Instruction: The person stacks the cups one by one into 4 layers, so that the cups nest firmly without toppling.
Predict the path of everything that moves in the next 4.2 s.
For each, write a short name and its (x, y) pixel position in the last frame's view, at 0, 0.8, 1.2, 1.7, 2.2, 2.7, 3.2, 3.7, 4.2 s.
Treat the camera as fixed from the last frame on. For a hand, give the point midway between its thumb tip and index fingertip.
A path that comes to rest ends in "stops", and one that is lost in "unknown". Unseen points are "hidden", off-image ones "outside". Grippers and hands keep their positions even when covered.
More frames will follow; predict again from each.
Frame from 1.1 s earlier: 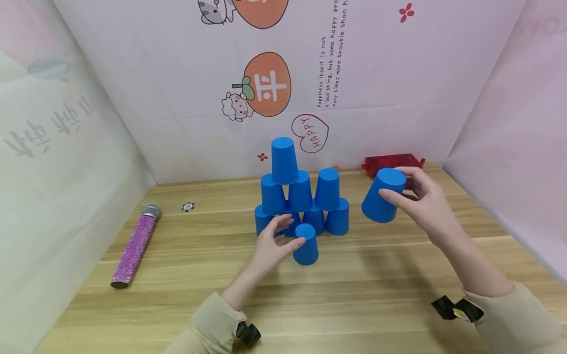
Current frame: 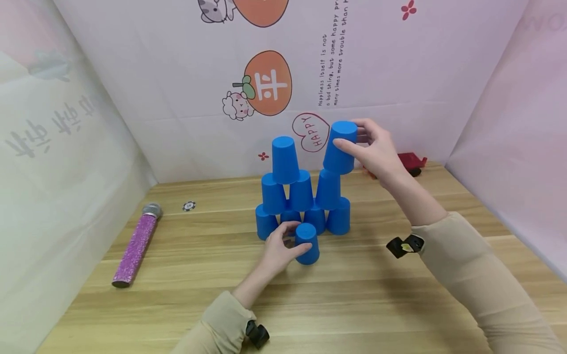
blue plastic cup: (341, 148) (314, 157) stops
blue plastic cup: (307, 244) (307, 245) (307, 244) (306, 244) (293, 243) (283, 224) (270, 193) (267, 164) (271, 136)
left hand: (311, 233) (313, 234) (312, 233) (311, 234) (297, 230) (287, 211) (269, 177) (266, 148) (272, 117)
right hand: (347, 132) (318, 143) (319, 144) (327, 146) (358, 166) (365, 192) (358, 209) (352, 208) (346, 209)

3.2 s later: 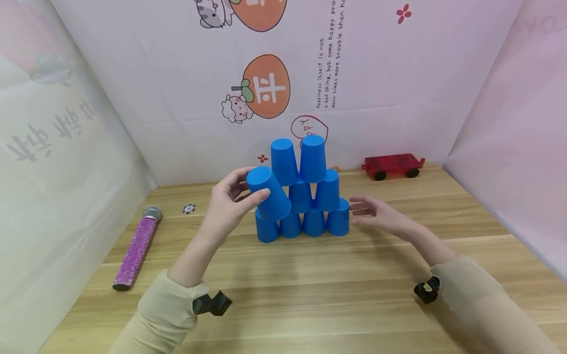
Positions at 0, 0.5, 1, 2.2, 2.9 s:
blue plastic cup: (268, 194) (265, 166) (270, 137) (297, 121) (297, 121)
left hand: (268, 178) (265, 150) (270, 119) (301, 101) (299, 108)
right hand: (356, 210) (350, 209) (344, 210) unknown

